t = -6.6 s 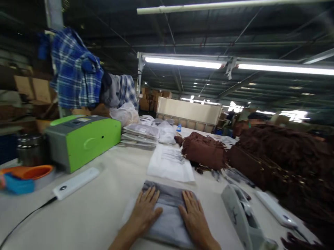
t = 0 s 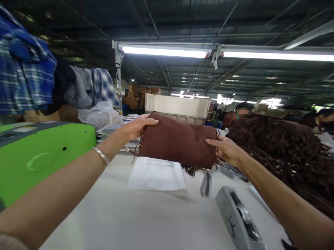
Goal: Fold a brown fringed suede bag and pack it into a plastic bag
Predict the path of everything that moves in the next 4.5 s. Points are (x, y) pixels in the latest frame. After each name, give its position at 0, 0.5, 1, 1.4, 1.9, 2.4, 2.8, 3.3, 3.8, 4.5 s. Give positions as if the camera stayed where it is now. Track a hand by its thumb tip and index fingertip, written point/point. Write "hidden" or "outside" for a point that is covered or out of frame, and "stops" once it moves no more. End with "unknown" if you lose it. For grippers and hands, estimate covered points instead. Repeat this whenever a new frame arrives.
brown fringed suede bag: (177, 142) (164, 199) outside outside outside outside outside (134, 205) outside outside
right hand: (205, 142)/(205, 135) (128, 184)/(120, 193) outside/(182, 237) outside/(191, 216) outside outside/(136, 242) outside (176, 195)/(176, 193) outside outside

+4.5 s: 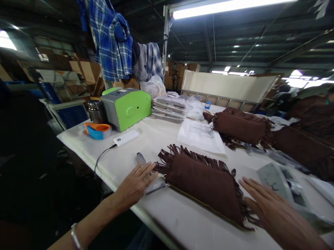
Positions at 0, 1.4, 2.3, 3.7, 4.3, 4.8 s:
left hand: (146, 182)/(158, 174) (160, 156)/(154, 161) (168, 177)/(172, 175) (163, 148)/(159, 148) (165, 147)/(163, 148) (201, 167)/(198, 163)
right hand: (252, 203)/(241, 186) (158, 171)/(158, 156) (196, 173)/(194, 170) (173, 186)/(172, 168) (200, 164)/(195, 157) (214, 163)/(208, 159)

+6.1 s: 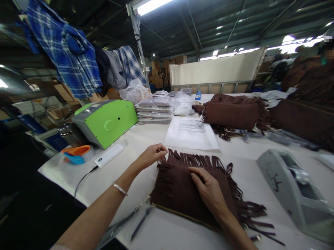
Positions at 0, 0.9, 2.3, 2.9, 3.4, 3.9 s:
brown fringed suede bag: (192, 193) (192, 196) (191, 191) (200, 193) (196, 192) (194, 187)
left hand: (167, 154)/(168, 156) (168, 166)/(171, 167) (231, 235)/(235, 205) (215, 202)/(234, 193) (221, 219)/(232, 203) (218, 201)/(216, 180)
right hand: (194, 175)/(188, 171) (177, 172)/(175, 171) outside/(275, 248) (275, 226)/(232, 202) (248, 182)/(232, 178) (236, 171)/(229, 171)

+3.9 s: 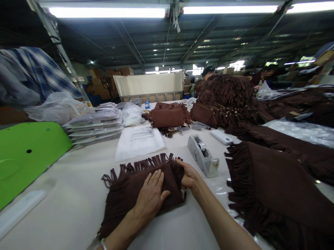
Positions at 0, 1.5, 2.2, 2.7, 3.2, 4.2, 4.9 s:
brown fringed suede bag: (146, 191) (137, 199) (137, 199) (139, 198) (136, 196) (128, 199) (137, 201)
left hand: (167, 191)/(164, 175) (156, 171)/(157, 166) (141, 178)/(144, 177) (114, 194)/(118, 187) (117, 209)/(110, 187) (128, 229)/(129, 199) (120, 218)/(112, 192)
right hand: (173, 160)/(169, 162) (154, 188)/(163, 171) (145, 192)/(154, 172) (148, 197)/(153, 178) (150, 198)/(149, 177) (114, 182)/(113, 184) (124, 190)/(120, 194)

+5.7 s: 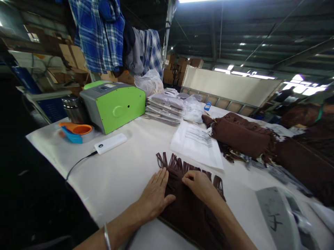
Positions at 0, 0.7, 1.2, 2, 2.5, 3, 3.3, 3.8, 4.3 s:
brown fringed suede bag: (189, 207) (189, 208) (192, 208) (193, 209) (195, 212) (195, 209) (193, 207) (192, 201) (192, 204)
left hand: (172, 197)/(168, 174) (175, 200)/(172, 177) (186, 197)/(179, 172) (191, 204)/(186, 179) (191, 207)/(187, 179) (197, 211)/(192, 184) (165, 156)/(161, 162) (177, 151)/(177, 161) (195, 172)/(194, 166)
right hand: (183, 180)/(182, 182) (187, 177)/(183, 180) (212, 177)/(206, 169) (221, 238)/(214, 234) (225, 223)/(214, 208) (192, 213)/(196, 192) (241, 195)/(235, 191) (219, 174)/(219, 175) (197, 174)/(201, 172)

